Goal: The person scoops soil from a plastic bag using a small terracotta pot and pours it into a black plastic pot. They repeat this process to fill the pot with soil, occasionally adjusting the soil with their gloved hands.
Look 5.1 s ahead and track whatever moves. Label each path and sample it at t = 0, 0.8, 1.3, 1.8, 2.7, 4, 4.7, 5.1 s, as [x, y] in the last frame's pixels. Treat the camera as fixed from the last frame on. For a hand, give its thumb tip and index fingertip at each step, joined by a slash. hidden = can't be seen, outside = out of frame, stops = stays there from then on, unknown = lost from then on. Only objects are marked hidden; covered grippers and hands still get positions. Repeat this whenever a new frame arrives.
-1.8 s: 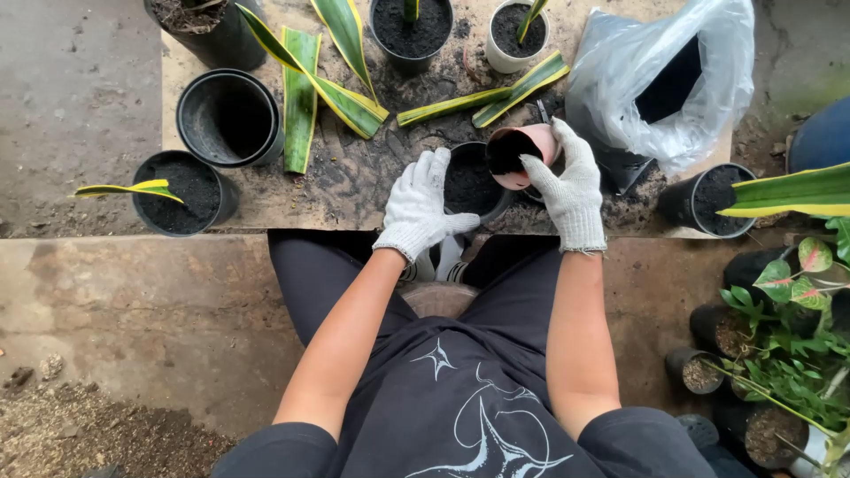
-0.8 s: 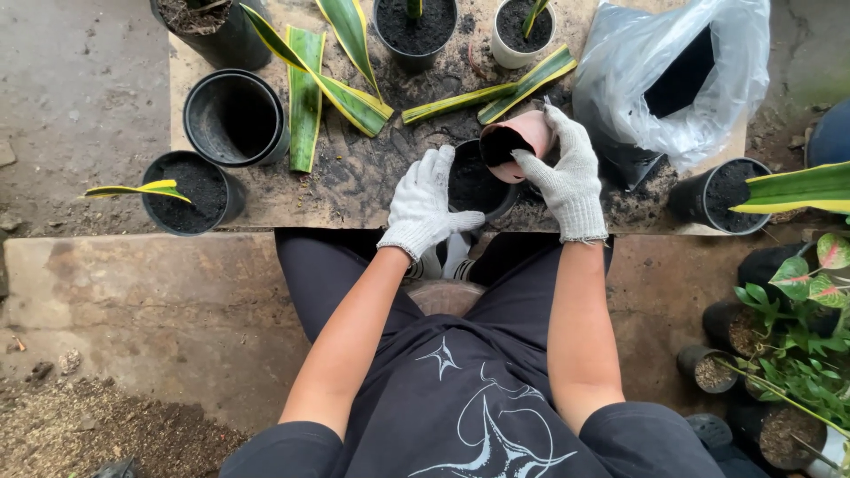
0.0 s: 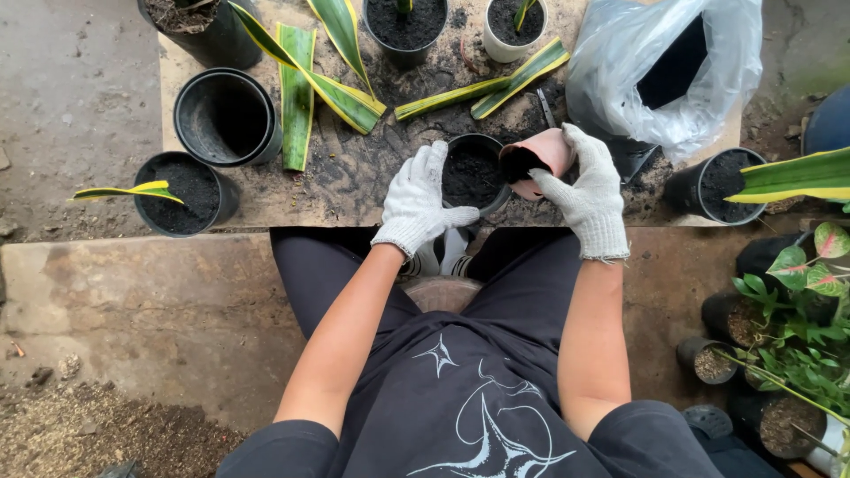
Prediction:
small terracotta-colored pot: [535, 162] [527, 173] [522, 173] [511, 177] [495, 156] [480, 162] [489, 148] [499, 142]
left hand: [476, 214]/[437, 141] [476, 215]/[437, 142] [475, 215]/[438, 143] [472, 216]/[438, 142] [474, 209]/[438, 140] [457, 206]/[438, 144] stops
right hand: [533, 169]/[570, 127] [529, 181]/[563, 133] [520, 183]/[554, 136] [507, 192]/[536, 140] [492, 171]/[522, 118] [475, 179]/[497, 125] [481, 166]/[514, 116] [490, 156]/[528, 111]

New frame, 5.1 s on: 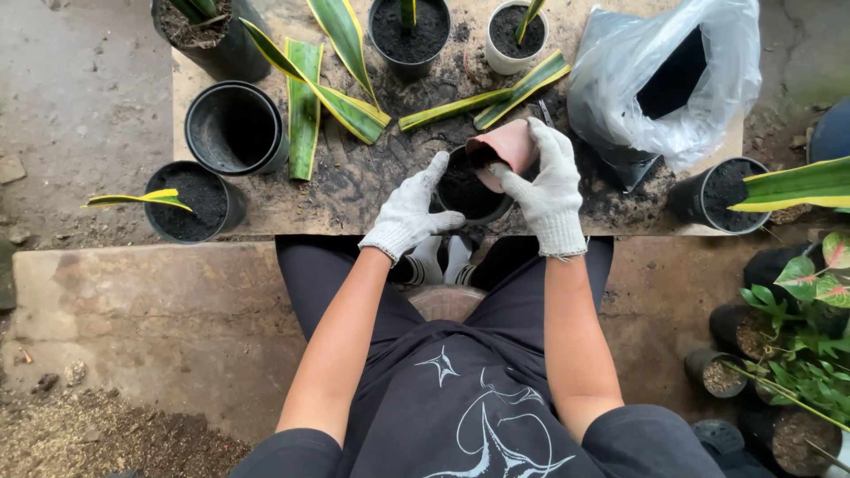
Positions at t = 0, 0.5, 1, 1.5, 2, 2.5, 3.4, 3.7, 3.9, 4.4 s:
small terracotta-colored pot: [502, 153] [494, 150] [487, 151] [517, 152] [520, 152] [527, 172] [512, 186] [511, 172] [511, 173] [509, 196]
right hand: [493, 166]/[531, 122] [482, 170]/[519, 121] [479, 169]/[515, 122] [510, 166]/[555, 120] [503, 172]/[549, 126] [522, 184]/[568, 137] [507, 199]/[543, 153] [508, 181]/[550, 139] [508, 182]/[549, 140] [505, 207]/[545, 166]

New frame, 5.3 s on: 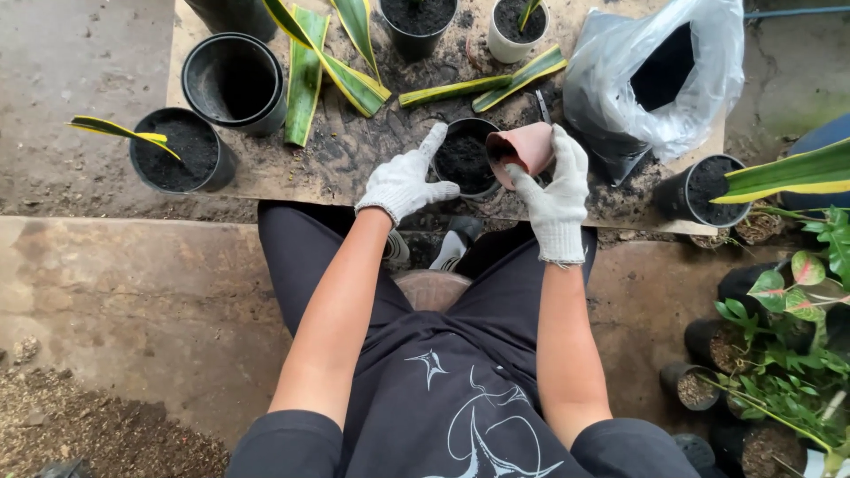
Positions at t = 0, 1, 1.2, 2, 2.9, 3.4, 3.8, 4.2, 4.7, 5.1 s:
small terracotta-colored pot: [519, 153] [538, 153] [546, 158] [527, 169] [498, 164] [524, 149] [494, 160] [480, 146] [479, 166] [486, 159]
left hand: [458, 189]/[437, 125] [459, 198]/[437, 132] [458, 194]/[438, 129] [461, 193]/[434, 131] [510, 170]/[488, 150] [452, 207]/[441, 174] [447, 202]/[445, 190] [451, 208]/[424, 160] stops
right hand: [513, 165]/[560, 126] [557, 160]/[558, 148] [569, 161]/[556, 155] [562, 160]/[538, 151] [483, 208]/[505, 156] [517, 173]/[526, 163] [485, 192]/[498, 182] [473, 171]/[486, 168] [483, 199]/[491, 184] [491, 194]/[497, 180]

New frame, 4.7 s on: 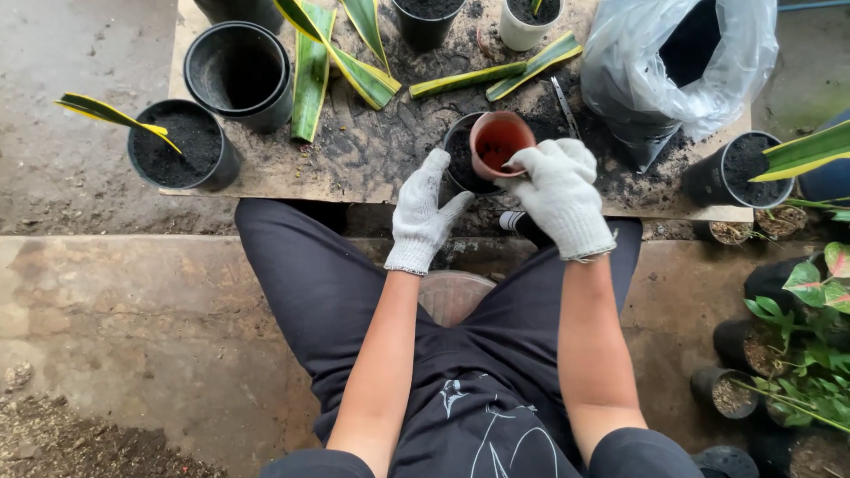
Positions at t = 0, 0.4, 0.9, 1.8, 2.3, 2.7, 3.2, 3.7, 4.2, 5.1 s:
small terracotta-colored pot: [501, 146] [507, 141] [484, 155] [490, 130] [512, 158] [481, 154] [476, 140] [500, 128] [516, 136] [487, 150]
left hand: [472, 193]/[445, 148] [472, 193]/[446, 148] [468, 193]/[445, 143] [437, 199]/[428, 160] [434, 194]/[423, 160] stops
right hand: [506, 181]/[514, 166] [513, 178]/[520, 163] [497, 193]/[502, 175] [492, 171]/[504, 154] [522, 191]/[528, 169] [491, 194]/[498, 171] [484, 181]/[493, 159] [503, 165]/[519, 150] [525, 180]/[531, 153] [484, 190]/[503, 166]

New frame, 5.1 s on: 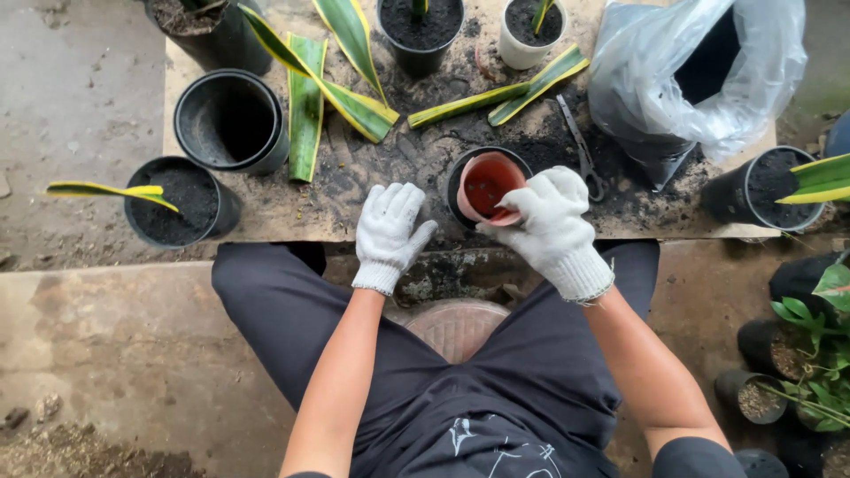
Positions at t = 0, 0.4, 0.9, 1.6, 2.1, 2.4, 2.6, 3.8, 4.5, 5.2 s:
small terracotta-colored pot: [491, 189] [480, 175] [539, 146] [484, 183] [543, 174] [502, 182] [525, 176] [494, 190] [513, 184] [510, 188]
left hand: [436, 225]/[421, 193] [438, 220]/[422, 189] [437, 219]/[420, 190] [435, 222]/[419, 193] [434, 219]/[415, 201] [436, 221]/[415, 213] [435, 219]/[416, 215] [436, 213]/[418, 216] [437, 213]/[425, 208] [437, 228]/[423, 208]
right hand: [490, 230]/[509, 205] [477, 212]/[499, 195] [519, 187]/[556, 169] [469, 218]/[500, 203] [525, 201]/[556, 200] [486, 211]/[518, 202] [499, 199]/[534, 197] [478, 222]/[510, 212] [494, 210]/[525, 211] [497, 234]/[530, 187]

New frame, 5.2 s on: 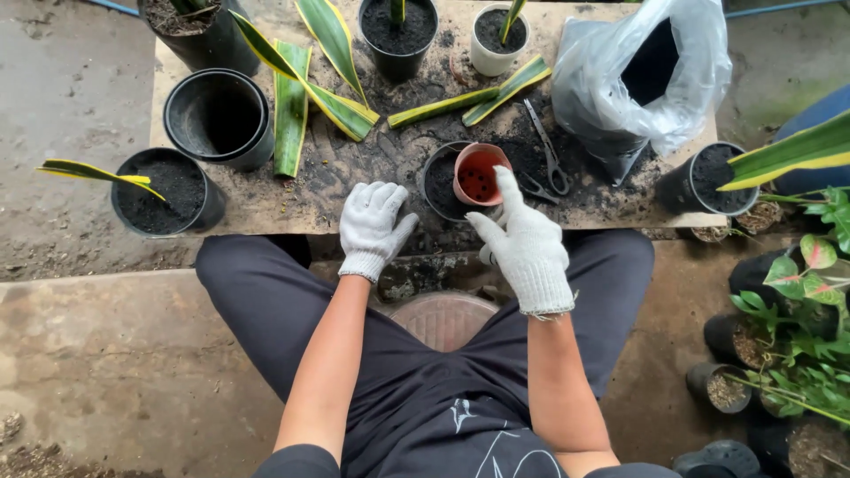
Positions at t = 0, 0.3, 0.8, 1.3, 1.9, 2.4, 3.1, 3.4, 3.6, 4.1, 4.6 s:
small terracotta-colored pot: [482, 174] [483, 175] [487, 178] [491, 166] [475, 153] [472, 156] [464, 179] [479, 181] [489, 172] [457, 160] [468, 154]
right hand: [472, 215]/[500, 173] [464, 212]/[474, 194] [475, 206]/[484, 198] [478, 195]/[490, 185] [458, 183]/[480, 176] [451, 187]/[476, 179] [457, 208]/[469, 186] [474, 217]/[488, 198] [472, 200]/[496, 191] [441, 188]/[463, 179] [489, 158]/[518, 133]

